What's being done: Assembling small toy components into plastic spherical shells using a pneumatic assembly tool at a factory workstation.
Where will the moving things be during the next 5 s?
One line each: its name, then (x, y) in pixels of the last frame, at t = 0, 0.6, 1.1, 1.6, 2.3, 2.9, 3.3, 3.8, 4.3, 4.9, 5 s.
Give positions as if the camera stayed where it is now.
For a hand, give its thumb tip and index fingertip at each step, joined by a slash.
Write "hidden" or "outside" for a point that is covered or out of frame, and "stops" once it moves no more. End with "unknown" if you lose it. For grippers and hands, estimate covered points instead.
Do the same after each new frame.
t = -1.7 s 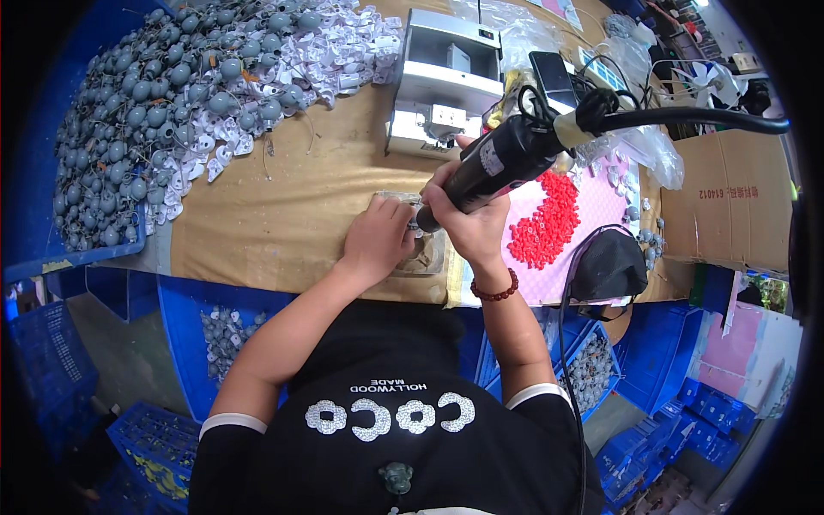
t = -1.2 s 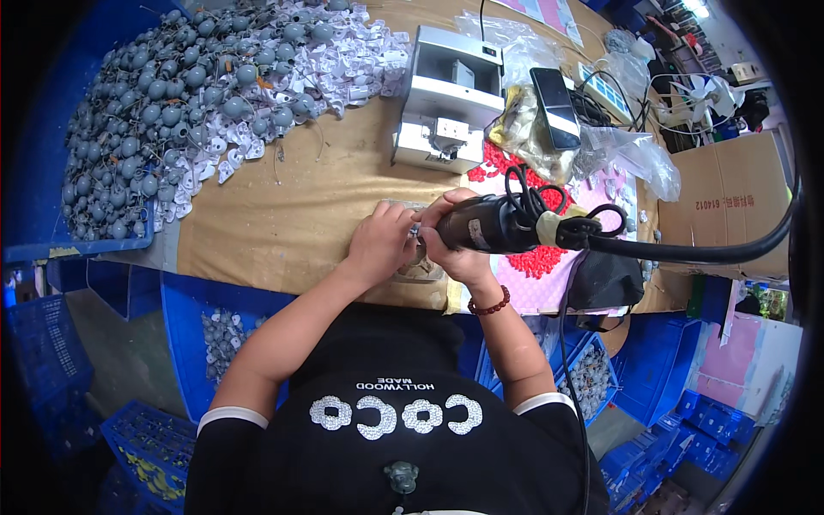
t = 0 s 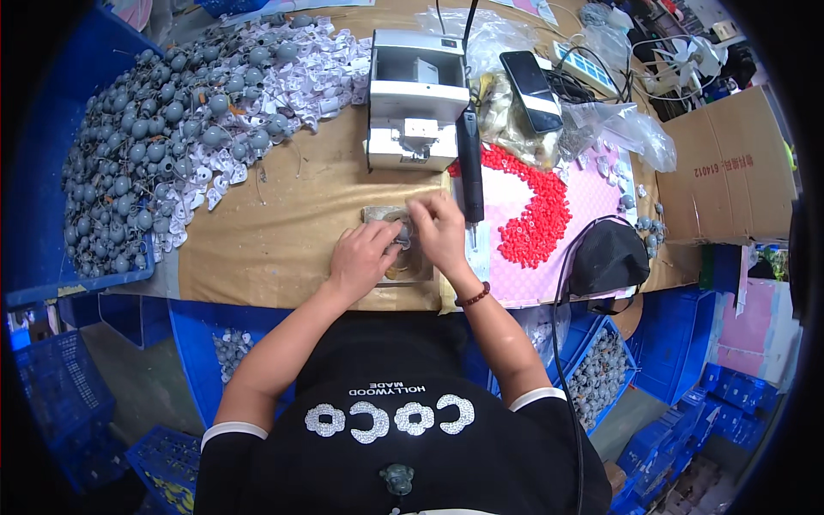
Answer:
white plastic shell piece: hidden hidden (320, 131) (400, 245) (399, 238) stops
gray ball toy with string: hidden hidden hidden hidden hidden (238, 148) (245, 151) (289, 208) (364, 295) (381, 283) (382, 284)
left hand: (396, 250)/(398, 228) (279, 314)/(280, 300) (315, 135)/(316, 128) (395, 253)/(396, 239) (246, 126)/(234, 118) (227, 126)/(231, 125) (245, 126)/(252, 115) (217, 118)/(209, 130) (397, 234)/(396, 265) (386, 286)/(386, 274) (388, 287)/(387, 275)
right hand: (409, 209)/(410, 205) (505, 231)/(501, 226) (493, 229)/(492, 223) (424, 240)/(426, 233) (407, 252)/(403, 239) (412, 240)/(411, 219) (407, 243)/(404, 231) (404, 243)/(401, 235) (407, 251)/(398, 230) (408, 253)/(398, 241) (411, 255)/(399, 242)

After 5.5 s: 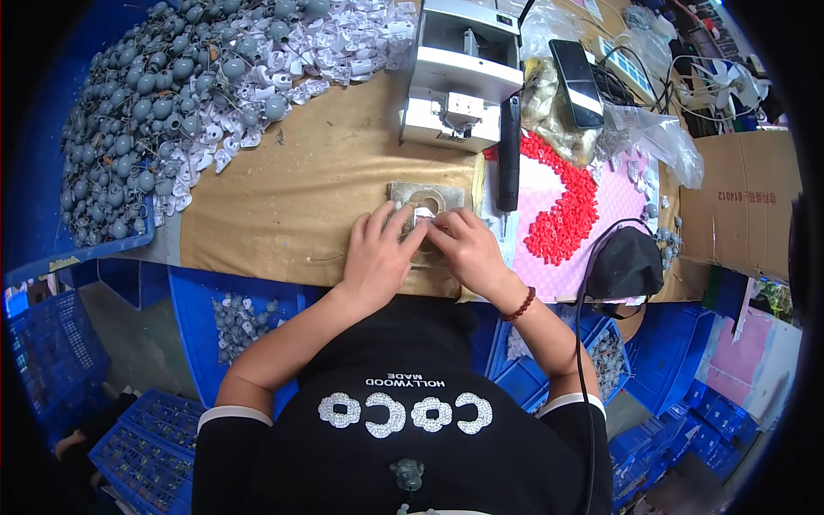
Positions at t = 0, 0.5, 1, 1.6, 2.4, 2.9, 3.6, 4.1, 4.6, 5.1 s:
black electric screwdriver: (509, 153) (509, 153) (509, 153) (509, 153) (599, 143) (511, 52) (508, 173) (507, 206) (500, 216) (524, 153)
gray ball toy with string: (388, 228) (426, 225) (424, 213) (428, 209) (425, 208) (426, 211) (429, 208) (429, 206) (429, 205) (431, 211)
left hand: (400, 252)/(419, 224) (404, 247)/(423, 222) (408, 246)/(422, 224) (412, 235)/(422, 214) (423, 229)/(426, 208) stops
right hand: (443, 247)/(429, 228) (477, 240)/(477, 225) (457, 209)/(462, 196) (432, 220)/(431, 195) (547, 129)/(591, 104) (463, 64)/(489, 38) (448, 182)/(487, 128) (436, 214)/(464, 169) (432, 220)/(461, 177) (514, 165)/(535, 143)

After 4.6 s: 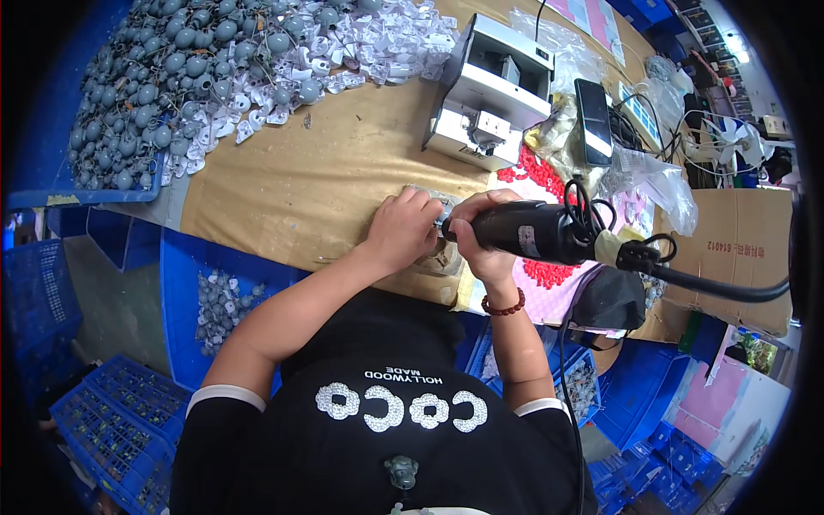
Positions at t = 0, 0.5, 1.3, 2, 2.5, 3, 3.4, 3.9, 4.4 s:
black electric screwdriver: (515, 230) (535, 179) (523, 178) stops
white plastic shell piece: (440, 224) (442, 232) (420, 219) hidden hidden hidden hidden hidden hidden
white plastic shell piece: hidden hidden hidden hidden (381, 202) (437, 229) stops
left hand: (431, 230)/(434, 216) (431, 233)/(437, 212) (412, 233)/(420, 214) (245, 134)/(231, 127) (376, 210)/(377, 191) (426, 237)/(444, 224) (418, 224)/(431, 192) (271, 85)/(280, 72) (241, 8)/(246, 1)
right hand: (449, 225)/(484, 189) (525, 188)/(547, 172) (470, 177)/(459, 176) (473, 255)/(473, 244) (531, 241)/(533, 229) (565, 196)/(568, 191) (436, 237)/(440, 229) (436, 242)/(437, 229) (441, 244)/(444, 226)

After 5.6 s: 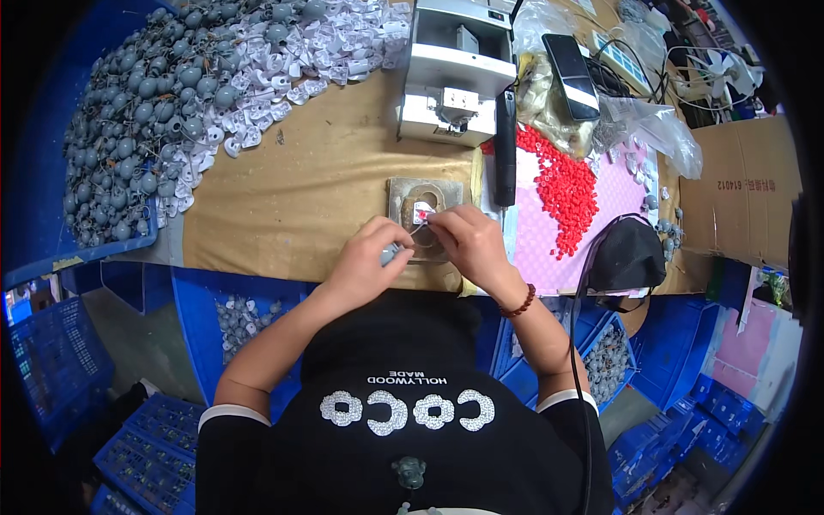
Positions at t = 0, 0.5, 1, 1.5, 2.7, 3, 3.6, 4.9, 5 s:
black electric screwdriver: (506, 148) (506, 148) (506, 148) (506, 148) (506, 148) (505, 146) (538, 54) (477, 202) (477, 202)
gray ball toy with string: (390, 254) (395, 250) (377, 213) (382, 213) (426, 202) (426, 200) (428, 203) hidden hidden
left hand: (405, 252)/(405, 244) (401, 251)/(404, 243) (406, 243)/(423, 214) (408, 239)/(422, 215) (423, 221)/(428, 200) (423, 221)/(429, 199) (425, 221)/(427, 199) (426, 216)/(422, 206) (427, 218)/(422, 206)
right hand: (436, 227)/(432, 219) (438, 238)/(425, 220) (476, 224)/(468, 206) (476, 216)/(482, 197) (499, 162)/(518, 136) (496, 153)/(519, 129) (468, 57)/(501, 37) (415, 212)/(434, 168) (414, 215)/(429, 173)

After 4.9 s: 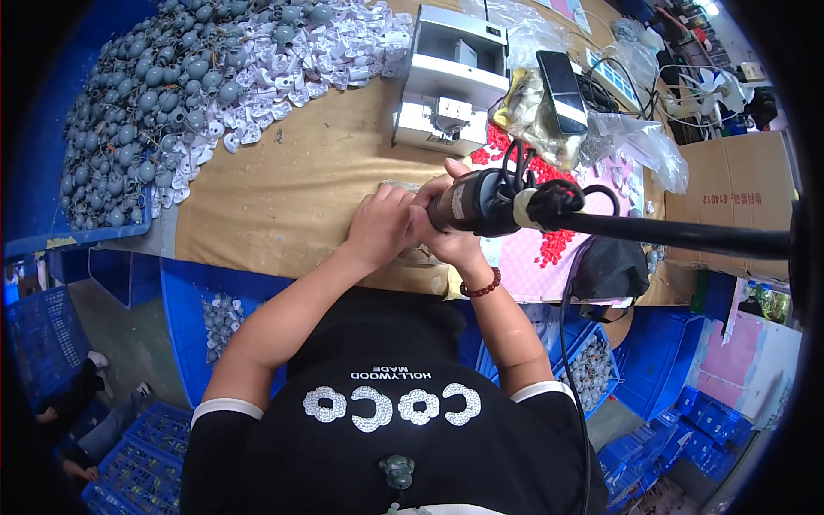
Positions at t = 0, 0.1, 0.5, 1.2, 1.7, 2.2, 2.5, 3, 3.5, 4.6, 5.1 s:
black electric screwdriver: (466, 205) (466, 204) (492, 164) (488, 157) stops
gray ball toy with string: hidden hidden (417, 204) (416, 216) (308, 294) hidden hidden hidden hidden hidden hidden
white plastic shell piece: hidden hidden hidden hidden hidden hidden (274, 151) (413, 222) stops
gray ball toy with string: hidden hidden hidden hidden hidden hidden hidden hidden hidden (352, 183) (375, 272)
left hand: (415, 219)/(412, 209) (417, 221)/(413, 209) (410, 223)/(413, 201) (413, 228)/(415, 205) (307, 303)/(317, 278) (237, 144)/(230, 130) (277, 157)/(271, 137) (397, 231)/(400, 218) (365, 193)/(359, 165) (372, 130)/(393, 130) (397, 250)/(406, 235)
right hand: (406, 213)/(427, 171) (406, 215)/(422, 175) (433, 183)/(460, 141) (426, 201)/(428, 195) (424, 190)/(416, 186) (466, 246)/(467, 237) (539, 275)/(549, 266) (528, 214)/(529, 204) (421, 226)/(419, 217) (483, 182)/(497, 148) (434, 229)/(428, 222)

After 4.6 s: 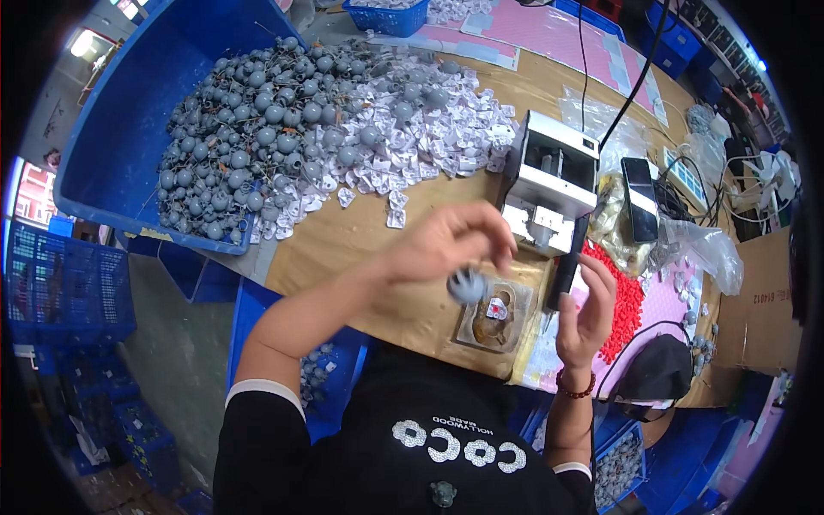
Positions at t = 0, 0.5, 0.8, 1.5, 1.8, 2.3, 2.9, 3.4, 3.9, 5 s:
black electric screwdriver: (568, 264) (568, 264) (568, 264) (568, 264) (568, 264) (568, 264) (568, 264) (604, 248) (592, 181) (568, 285)
gray ball toy with string: (466, 286) (455, 350) (469, 343) (477, 298) (479, 299) (504, 305) (503, 299) stops
left hand: (489, 244)/(507, 250) (479, 336)/(489, 324) (470, 350)/(474, 338) (476, 329)/(497, 311) (477, 328)/(496, 311) (476, 327)/(495, 312) (494, 314)/(501, 301) stops
right hand: (564, 295)/(581, 269) (513, 323)/(510, 316) (503, 324)/(498, 313) (539, 336)/(539, 316) (538, 326)/(542, 309) (510, 317)/(517, 284) (515, 300)/(533, 272) (580, 262)/(621, 245) (559, 179)/(584, 154) (516, 293)/(545, 256)

